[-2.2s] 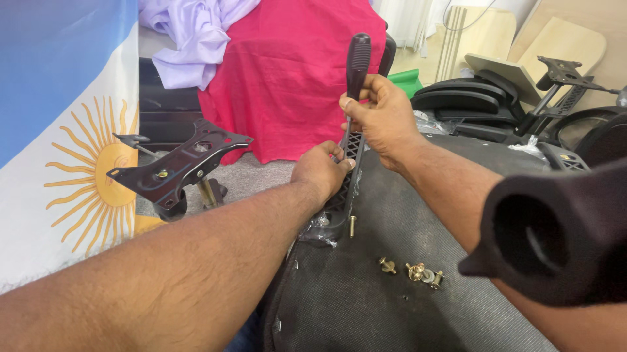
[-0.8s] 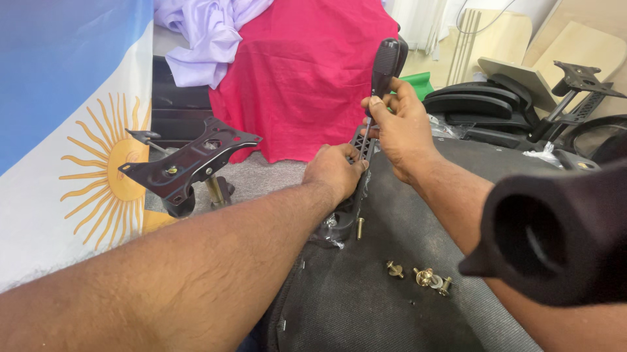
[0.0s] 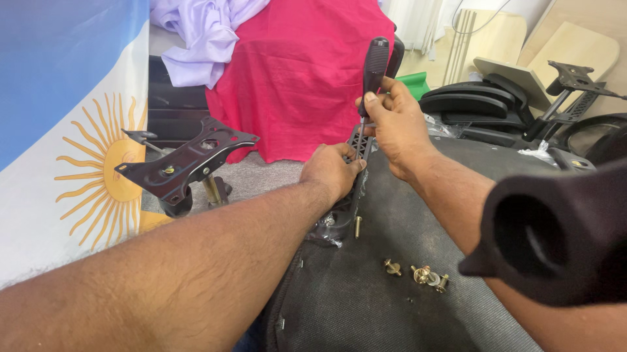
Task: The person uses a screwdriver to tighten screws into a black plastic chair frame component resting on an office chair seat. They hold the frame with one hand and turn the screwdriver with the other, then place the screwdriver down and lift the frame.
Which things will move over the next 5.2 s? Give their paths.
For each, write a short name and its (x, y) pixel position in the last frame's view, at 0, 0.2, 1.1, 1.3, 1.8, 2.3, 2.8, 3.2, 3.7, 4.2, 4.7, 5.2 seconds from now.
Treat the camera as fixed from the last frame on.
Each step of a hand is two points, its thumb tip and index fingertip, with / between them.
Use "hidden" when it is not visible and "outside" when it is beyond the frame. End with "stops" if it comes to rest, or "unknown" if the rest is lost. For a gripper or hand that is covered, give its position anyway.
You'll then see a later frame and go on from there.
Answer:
right hand: (366, 97)/(369, 83) (356, 106)/(366, 94) (360, 105)/(367, 94) (363, 101)/(367, 93) (364, 97)/(375, 92) (372, 92)/(371, 86) (361, 98)/(370, 87) (366, 97)/(376, 86) (359, 100)/(367, 94) (357, 104)/(363, 96) (363, 99)/(372, 84) (361, 99)/(373, 83)

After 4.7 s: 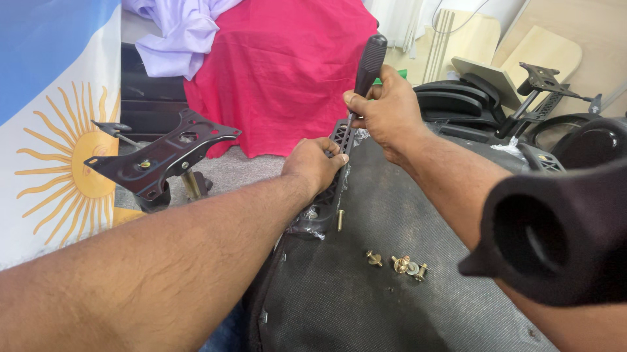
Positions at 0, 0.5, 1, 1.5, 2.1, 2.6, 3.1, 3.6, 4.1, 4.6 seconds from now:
black-handled screwdriver: (366, 74) (360, 74) (362, 72) (360, 73) (365, 70) (364, 72) (349, 73) (359, 72) (354, 72) (349, 71)
right hand: (346, 95)/(355, 80) (343, 95)/(356, 80) (343, 96)/(356, 87) (341, 93)/(345, 84) (351, 91)/(355, 74) (353, 95)/(355, 76) (331, 100)/(337, 88) (338, 97)/(345, 91) (336, 93)/(343, 91) (331, 95)/(344, 91)

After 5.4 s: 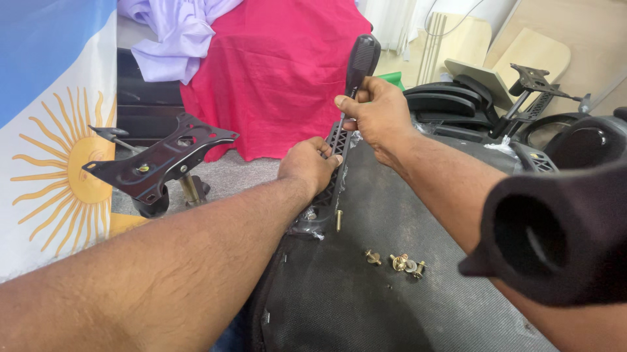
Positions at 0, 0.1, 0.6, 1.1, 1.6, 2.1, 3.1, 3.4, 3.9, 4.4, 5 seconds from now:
black-handled screwdriver: (356, 75) (358, 76) (360, 75) (354, 73) (341, 73) (346, 72) (349, 74) (353, 76) (345, 74) (351, 73) (352, 73)
right hand: (337, 98)/(341, 90) (340, 97)/(346, 88) (341, 94)/(350, 83) (337, 92)/(354, 74) (326, 98)/(338, 80) (330, 94)/(344, 75) (333, 94)/(350, 73) (326, 97)/(343, 92) (327, 101)/(343, 91) (331, 97)/(342, 90) (342, 94)/(351, 78)

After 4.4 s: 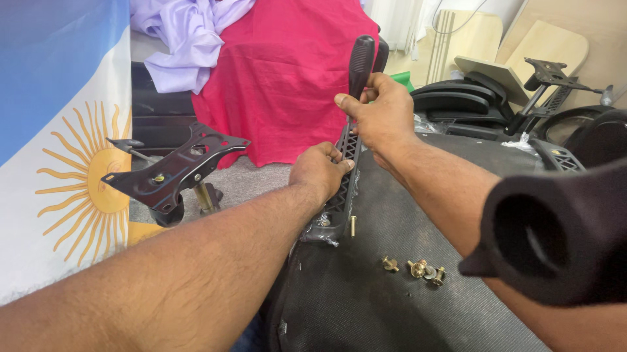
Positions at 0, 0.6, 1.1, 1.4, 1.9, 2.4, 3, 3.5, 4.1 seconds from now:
black-handled screwdriver: (358, 76) (359, 76) (373, 77) (368, 76) (364, 80) (352, 78) (364, 79) (362, 80) (368, 80)
right hand: (338, 101)/(349, 93) (349, 97)/(357, 80) (351, 97)/(359, 98) (350, 97)/(358, 99) (346, 100)/(356, 105) (346, 101)/(351, 88) (343, 99)/(350, 103) (348, 103)/(356, 85) (348, 100)/(359, 97)

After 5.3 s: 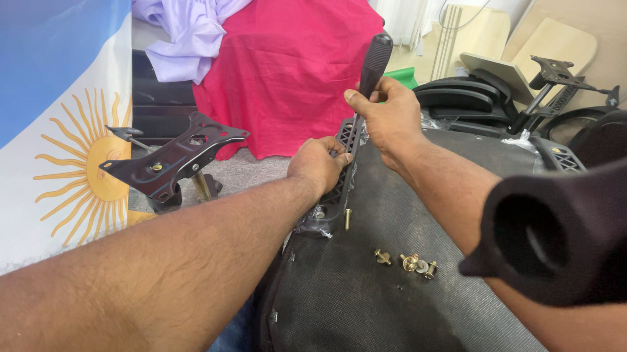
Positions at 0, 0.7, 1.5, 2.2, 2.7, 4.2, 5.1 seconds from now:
right hand: (347, 95)/(356, 93) (342, 96)/(357, 86) (345, 102)/(363, 97) (348, 99)/(362, 106) (346, 97)/(358, 92) (341, 93)/(360, 80) (355, 91)/(363, 87)

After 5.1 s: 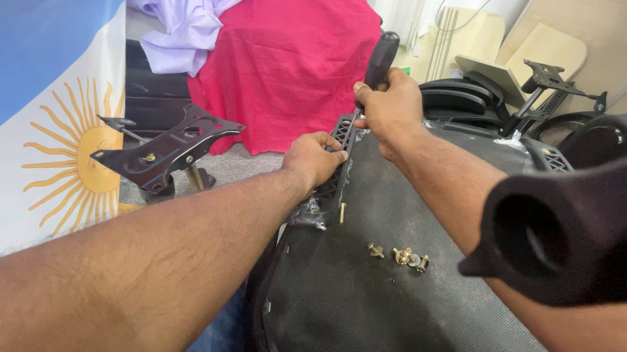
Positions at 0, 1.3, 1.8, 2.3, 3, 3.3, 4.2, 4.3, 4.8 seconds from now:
black-handled screwdriver: (377, 70) (348, 68) (348, 65) (352, 70) (367, 68) (370, 68) (360, 68) stops
right hand: (355, 86)/(364, 83) (340, 86)/(349, 59) (336, 93)/(341, 90) (333, 94)/(349, 103) (345, 88)/(352, 91) (349, 84)/(364, 79) (339, 92)/(350, 92) (338, 92)/(345, 93) (350, 85)/(354, 78)

